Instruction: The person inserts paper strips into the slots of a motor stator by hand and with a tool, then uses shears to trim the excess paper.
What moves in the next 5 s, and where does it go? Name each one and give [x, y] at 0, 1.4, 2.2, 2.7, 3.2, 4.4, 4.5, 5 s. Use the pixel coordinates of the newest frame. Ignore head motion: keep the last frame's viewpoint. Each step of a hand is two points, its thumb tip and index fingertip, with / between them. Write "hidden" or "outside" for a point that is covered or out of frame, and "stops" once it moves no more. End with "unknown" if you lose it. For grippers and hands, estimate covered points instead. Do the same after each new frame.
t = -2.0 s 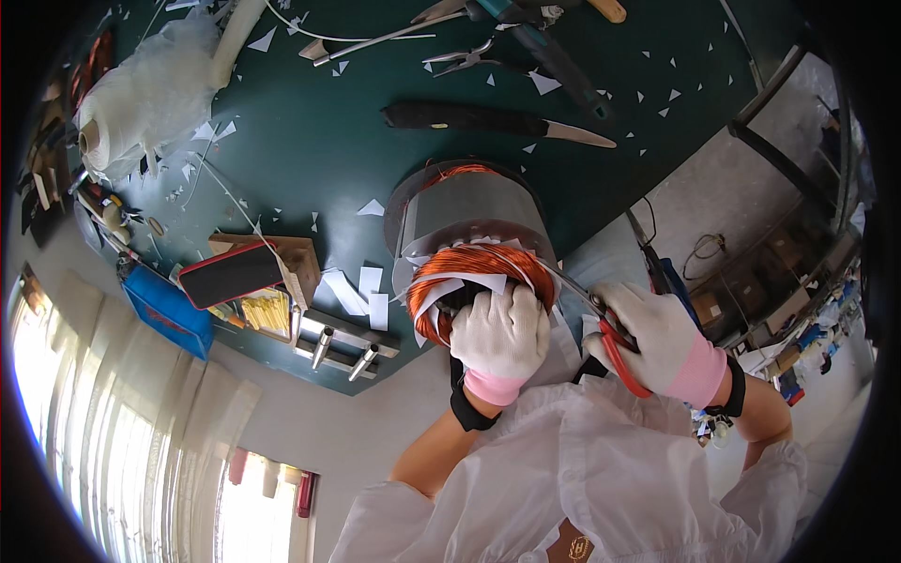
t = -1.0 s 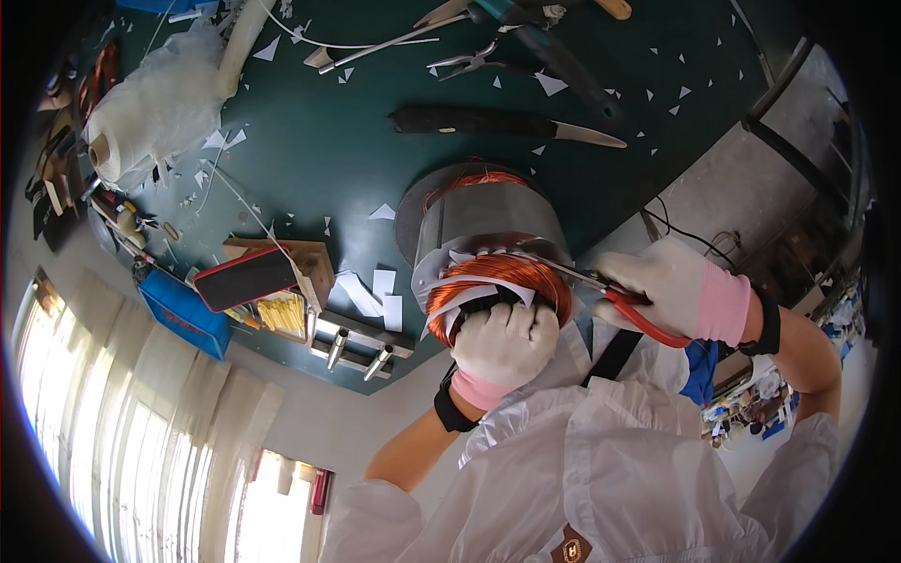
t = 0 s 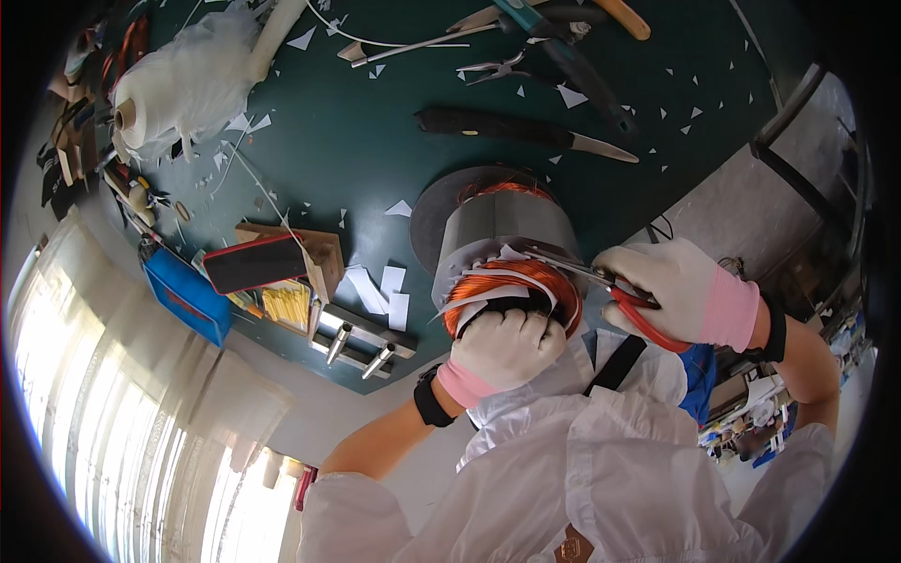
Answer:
motor stator with copper windings: [507, 260] [501, 266] [509, 271] [512, 273] [504, 278] [497, 284] [500, 284] [505, 282]
red-handled shears: [614, 287] [597, 292] [610, 323] [601, 307] [600, 314] [606, 324] [597, 340] [585, 327]
left hand: [538, 331]/[541, 324] [519, 345]/[528, 332] [547, 333]/[548, 319] [554, 320]/[552, 315] [539, 336]/[537, 335] [543, 353]/[538, 343] [551, 336]/[541, 330] [550, 329]/[546, 324]
right hand: [608, 310]/[621, 285] [579, 312]/[597, 285] [610, 350]/[613, 299] [598, 323]/[616, 298] [598, 329]/[614, 304] [599, 353]/[604, 301] [590, 367]/[599, 318] [579, 348]/[601, 318]

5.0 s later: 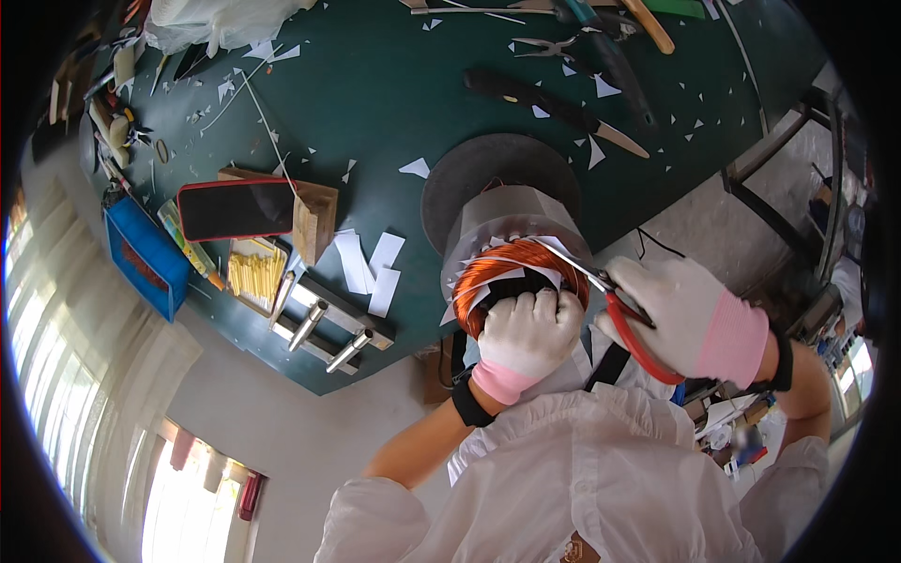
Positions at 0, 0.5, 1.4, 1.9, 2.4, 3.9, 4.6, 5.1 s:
motor stator with copper windings: [515, 259] [504, 260] [493, 257] [494, 256] [495, 253] [483, 234] [483, 232] [482, 227]
red-handled shears: [611, 296] [608, 277] [592, 272] [583, 307] [590, 264] [591, 305] [596, 262] [605, 265]
left hand: [559, 312]/[558, 304] [538, 318]/[538, 319] [508, 329]/[515, 323] [540, 311]/[534, 294] [532, 310]/[533, 299] [532, 302]/[530, 289] [513, 298]/[520, 295] [500, 297]/[504, 309]
right hand: [607, 317]/[625, 287] [607, 304]/[618, 276] [603, 286]/[608, 265] [586, 332]/[602, 292] [598, 274]/[610, 252] [583, 335]/[598, 282] [595, 275]/[609, 255] [590, 284]/[605, 265]

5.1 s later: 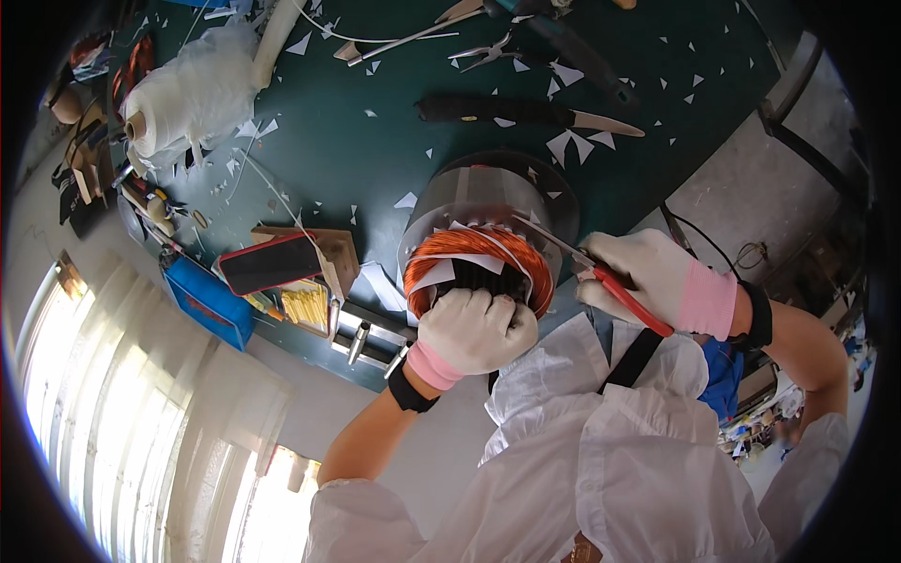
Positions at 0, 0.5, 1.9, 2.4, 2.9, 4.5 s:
motor stator with copper windings: [477, 246] [482, 242] [498, 240] [500, 236] [521, 255] [522, 263]
red-handled shears: [598, 273] [593, 274] [601, 262] [606, 270] [669, 263] [666, 309]
left hand: [504, 310]/[505, 323] [504, 312]/[506, 321] [544, 300]/[543, 293] [530, 305]/[531, 316] [520, 303]/[523, 301] [593, 306]/[474, 302]
right hand: [581, 296]/[601, 271] [579, 293]/[602, 270] [586, 285]/[617, 260] [594, 289]/[606, 264] [653, 288]/[660, 257] [668, 335]/[657, 297]

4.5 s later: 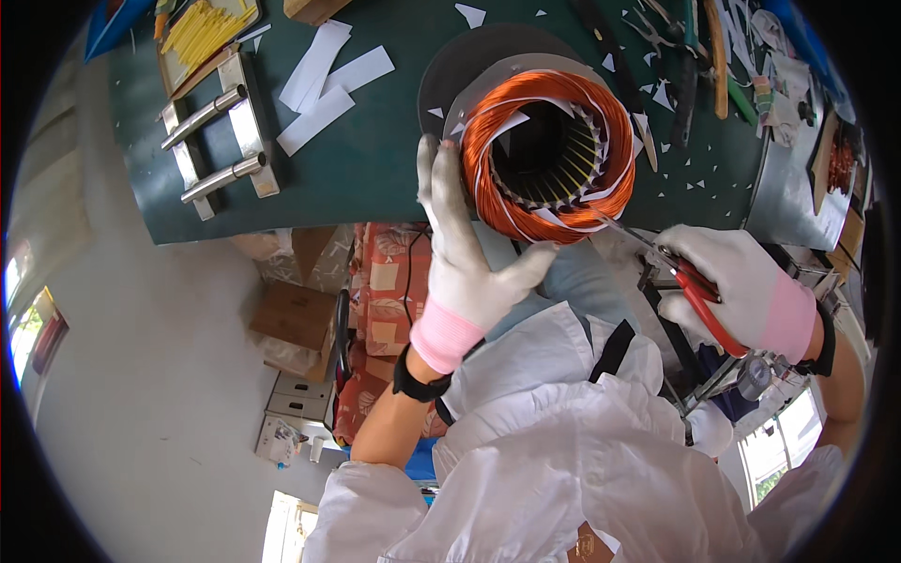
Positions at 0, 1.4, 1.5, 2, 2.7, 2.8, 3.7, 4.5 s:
motor stator with copper windings: [542, 149] [519, 134] [517, 134] [526, 135] stops
red-handled shears: [679, 273] [658, 250] [653, 251] [639, 257] [618, 262] [620, 260] [591, 265] [643, 244]
left hand: [553, 252]/[443, 145] [589, 219]/[414, 170] [584, 215]/[409, 171] [596, 241]/[428, 160] unknown
right hand: [666, 301]/[670, 261] [654, 296]/[662, 241] [651, 295]/[660, 237] [640, 277]/[647, 238] [599, 293]/[639, 261] [597, 294]/[645, 268] [587, 283]/[618, 260] [633, 267]/[641, 226]

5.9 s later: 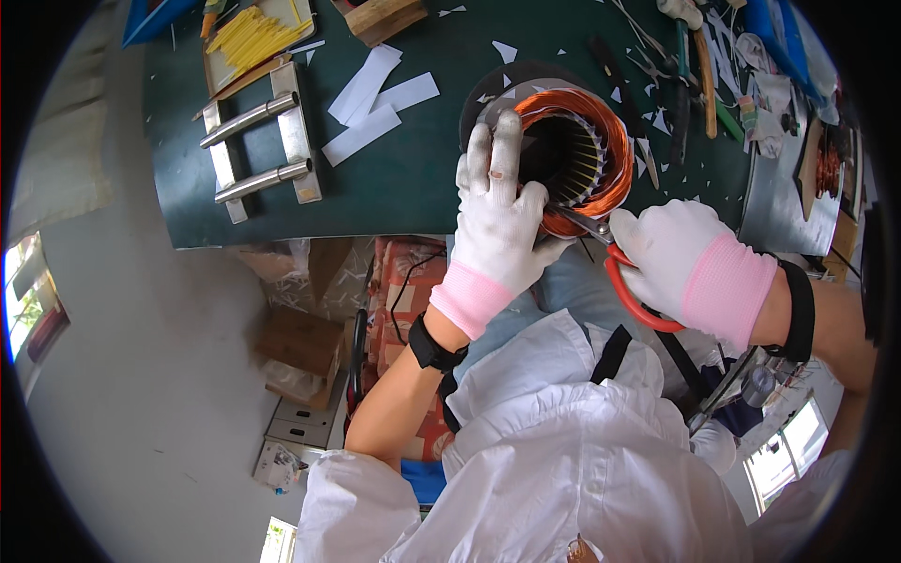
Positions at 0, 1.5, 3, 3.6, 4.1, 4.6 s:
motor stator with copper windings: [555, 159] [554, 137] [573, 129] [587, 129] stops
red-handled shears: [611, 246] [645, 222] [649, 194] [683, 220] [664, 223] [648, 217]
left hand: [555, 236]/[535, 210] [553, 233]/[538, 188] [571, 222]/[564, 173] [573, 215]/[577, 177] [564, 220]/[575, 181] [565, 216]/[574, 175]
right hand: [624, 260]/[639, 240] [644, 250]/[649, 227] [628, 212]/[656, 231] [692, 246]/[696, 209] [675, 234]/[685, 215] [664, 226]/[670, 204]

